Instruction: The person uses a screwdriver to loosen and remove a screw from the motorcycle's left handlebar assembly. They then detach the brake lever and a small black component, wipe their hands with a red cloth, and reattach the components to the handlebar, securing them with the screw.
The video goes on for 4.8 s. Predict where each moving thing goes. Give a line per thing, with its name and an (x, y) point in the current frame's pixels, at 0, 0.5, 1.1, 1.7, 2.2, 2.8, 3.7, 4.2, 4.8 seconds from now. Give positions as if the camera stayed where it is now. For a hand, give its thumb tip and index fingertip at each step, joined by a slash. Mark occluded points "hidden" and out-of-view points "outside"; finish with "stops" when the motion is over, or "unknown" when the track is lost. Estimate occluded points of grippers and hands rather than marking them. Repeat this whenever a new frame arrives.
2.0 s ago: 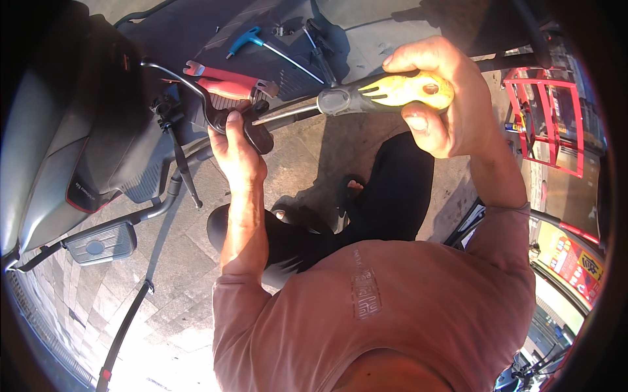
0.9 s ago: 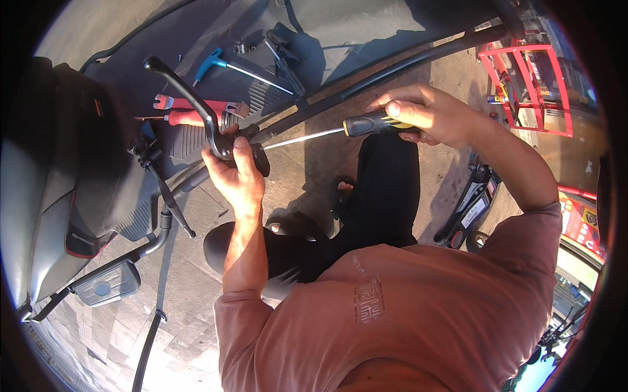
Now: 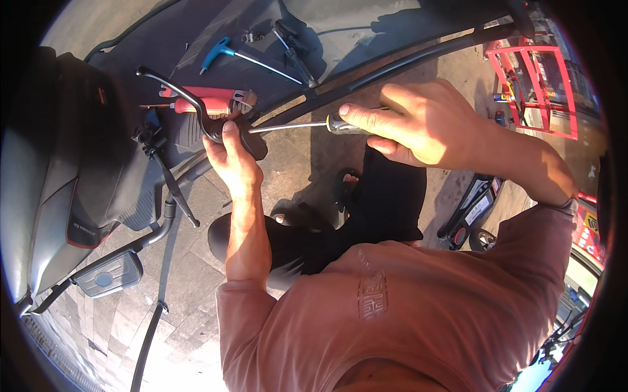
yellow and black screwdriver: (339, 124) (336, 76) (326, 53) (321, 56) (351, 57) (374, 80) (354, 125) (355, 137) (340, 134)
black brake lever with reservoir: (216, 127) (207, 127) (221, 120) (221, 121) (225, 125) (218, 119) (211, 126) (217, 121) (203, 121)
black reservoir cap: (255, 144) (247, 138) (263, 128) (261, 130) (266, 139) (257, 128) (252, 139) (255, 138) (241, 134)
left hand: (225, 124)/(218, 113) (214, 126)/(206, 115) (228, 123)/(225, 106) (229, 126)/(226, 106) (235, 133)/(223, 111) (225, 124)/(223, 103) (221, 119)/(218, 110) (230, 114)/(228, 106) (214, 111)/(213, 107)
right hand: (379, 139)/(349, 112) (386, 77)/(361, 16) (371, 23)/outside (359, 26)/outside (401, 53)/(397, 18) (431, 58)/(419, 36) (375, 124)/(364, 116) (379, 140)/(371, 141) (359, 146)/(355, 135)

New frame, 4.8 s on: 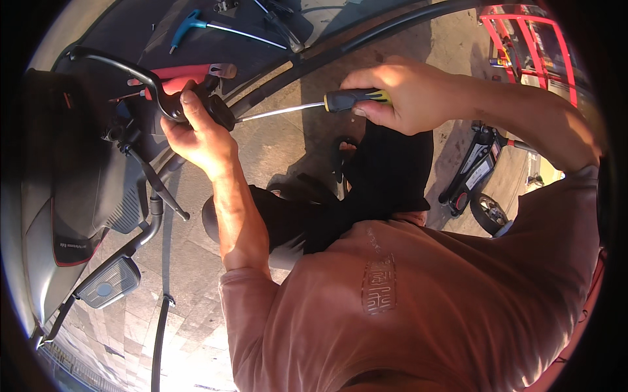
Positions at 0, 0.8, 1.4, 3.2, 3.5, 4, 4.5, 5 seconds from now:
yellow and black screwdriver: (337, 101) (353, 140) (344, 123) (338, 109) (323, 83) (310, 84) (330, 79) (332, 67)
black brake lever with reservoir: (177, 104) (218, 107) (206, 98) (169, 115) (167, 111) (161, 117) (171, 109) (173, 107)
black reservoir cap: (222, 113) (255, 122) (248, 114) (201, 119) (204, 116) (202, 118) (214, 113) (215, 110)
left hand: (187, 91)/(187, 87) (235, 95)/(221, 93) (222, 84)/(215, 87) (164, 113)/(177, 95) (164, 109)/(176, 93) (159, 116)/(172, 98) (171, 108)/(184, 89) (172, 106)/(188, 88)
right hand: (360, 114)/(354, 102) (363, 158)/(372, 158) (359, 139)/(370, 136) (362, 108)/(338, 68) (346, 89)/(334, 12) (321, 74)/outside (376, 119)/(350, 11) (379, 112)/(333, 25)

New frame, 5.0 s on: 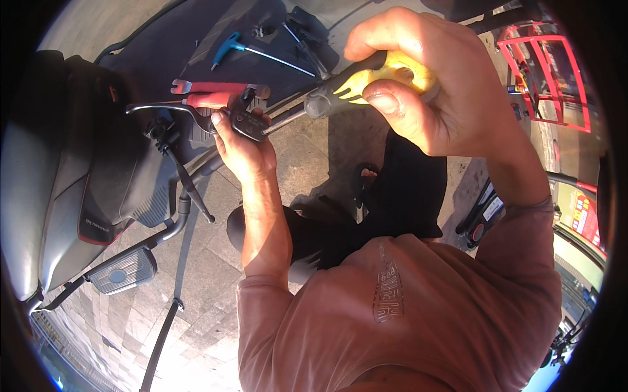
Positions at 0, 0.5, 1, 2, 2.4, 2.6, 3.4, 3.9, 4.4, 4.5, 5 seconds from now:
yellow and black screwdriver: (343, 90) (344, 88) (351, 95) (352, 87) (343, 88) (345, 87) (348, 75) (324, 60) (329, 55) (316, 52) (310, 56)
black reservoir cap: (249, 125) (249, 127) (251, 129) (256, 123) (254, 124) (253, 125) (252, 124) (259, 122) stops
left hand: (211, 117)/(226, 102) (212, 118)/(224, 102) (213, 120)/(223, 104) (215, 114)/(226, 100) (217, 113)/(227, 100) (213, 115)/(222, 101) (212, 115)/(219, 101) (217, 112)/(224, 100) (222, 107)/(228, 97) stops
right hand: (379, 124)/(344, 60) (369, 97)/(365, 42) (400, 117)/(374, 56) (391, 82)/(382, 34) (413, 94)/(392, 28) (389, 99)/(378, 37) (411, 69)/(398, 19) (383, 49)/(375, 6) (370, 25)/outside (376, 19)/outside (390, 27)/outside

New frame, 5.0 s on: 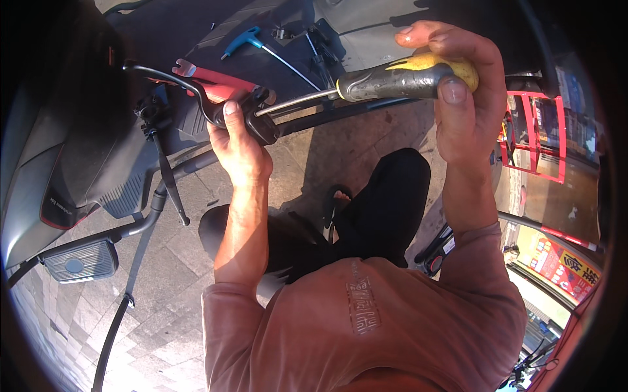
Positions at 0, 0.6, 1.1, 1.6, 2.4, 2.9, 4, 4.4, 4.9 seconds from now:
yellow and black screwdriver: (371, 83) (367, 74) (367, 79) (369, 76) (299, 132) (295, 130) (303, 94) (291, 105) (318, 108)
black brake lever with reservoir: (218, 112) (212, 113) (210, 115) (211, 115) (212, 118) (206, 116) (203, 116) (216, 113) (224, 119)
left hand: (226, 103)/(230, 93) (223, 106)/(224, 95) (220, 108)/(221, 96) (221, 107)/(223, 96) (225, 111)/(226, 97) (214, 111)/(219, 95) (212, 107)/(211, 94) (227, 106)/(229, 93) (233, 113)/(237, 98)
right hand: (461, 90)/(440, 33) (451, 78)/(437, 28) (444, 73)/(432, 22) (436, 70)/(443, 23) (278, 139)/(291, 131) (275, 136)/(280, 121) (292, 101)/(295, 93) (266, 109)/(272, 101) (270, 122)/(272, 113)

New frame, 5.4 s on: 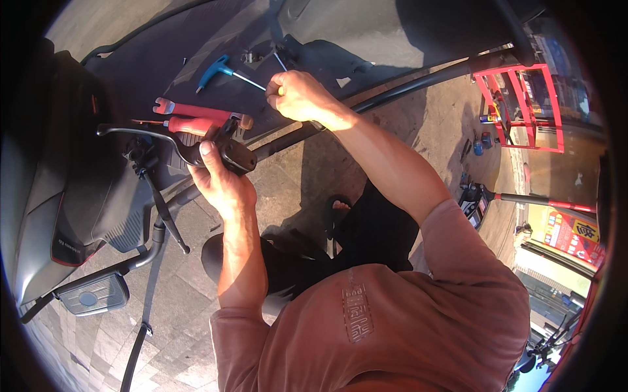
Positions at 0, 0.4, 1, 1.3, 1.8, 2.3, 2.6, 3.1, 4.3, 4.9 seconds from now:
yellow and black screwdriver: (316, 123) (271, 136) (267, 139) (270, 138) (317, 169) (317, 177) (314, 177) (335, 168) (325, 180) (315, 187)
black brake lever with reservoir: (194, 152) (192, 150) (192, 156) (196, 156) (196, 155) (193, 152) (194, 149) (189, 136) (177, 154) (177, 154)
black brake lever with reservoir: (141, 165) (141, 165) (141, 165) (141, 165) (141, 165) (141, 165) (141, 165) (141, 165) (142, 163) (123, 178)
black reservoir cap: (239, 156) (240, 146) (246, 147) (250, 146) (259, 142) (258, 142) (265, 135) (301, 118) (286, 134) (270, 142)
left hand: (204, 146)/(205, 132) (205, 143)/(203, 128) (211, 144)/(203, 131) (215, 142)/(208, 129) (213, 142)/(211, 128) (209, 142)/(213, 124) (207, 143)/(213, 124) (189, 140)/(195, 136) (151, 168)/(132, 174) (138, 183)/(119, 176)
right hand: (272, 99)/(272, 97) (248, 159)/(252, 137) (248, 164)/(248, 141) (252, 163)/(255, 142) (257, 157)/(254, 144) (261, 138)/(260, 147) (272, 123)/(265, 132) (310, 107)/(302, 114) (290, 128)/(286, 131) (273, 137)/(274, 139)

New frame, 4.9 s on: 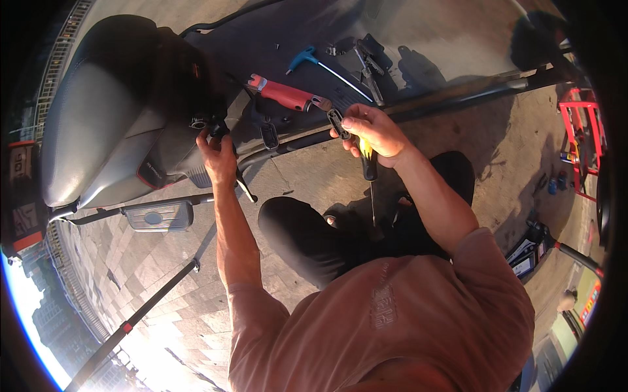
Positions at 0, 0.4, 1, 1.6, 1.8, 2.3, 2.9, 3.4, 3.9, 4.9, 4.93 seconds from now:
yellow and black screwdriver: (370, 169) (360, 151) (359, 130) (339, 139) hidden hidden hidden (396, 120) (382, 117) (328, 145) (323, 148)
black brake lever with reservoir: (262, 118) (262, 118) (262, 118) (262, 118) (262, 118) (262, 118) (262, 118) (262, 118) (262, 118) (268, 129) (267, 129)
black brake lever with reservoir: (215, 129) (240, 151) (320, 134) (312, 134) (311, 134) (315, 135) (314, 139) (223, 132) (231, 107) stops
black reservoir cap: (339, 123) (315, 107) (324, 115) (305, 118) (306, 115) (315, 117) (317, 122) (362, 111) (359, 110) (298, 142) (293, 146)
left hand: (227, 137)/(211, 129) (260, 160)/(238, 132) (345, 144)/(319, 120) (329, 144)/(326, 121) (325, 146)/(329, 122) (343, 150)/(335, 117) (346, 157)/(337, 123) (241, 132)/(233, 131) (238, 114)/(217, 106) (287, 147)/(267, 129) (291, 150)/(269, 131)
right hand: (341, 119)/(344, 122) (322, 118)/(329, 113) (324, 134)/(337, 115) (312, 146)/(319, 118) (325, 142)/(319, 116) (336, 131)/(329, 116) (339, 138)/(327, 117) (373, 136)/(366, 106) (362, 127)/(363, 106) (313, 159)/(308, 134) (307, 166)/(301, 140)

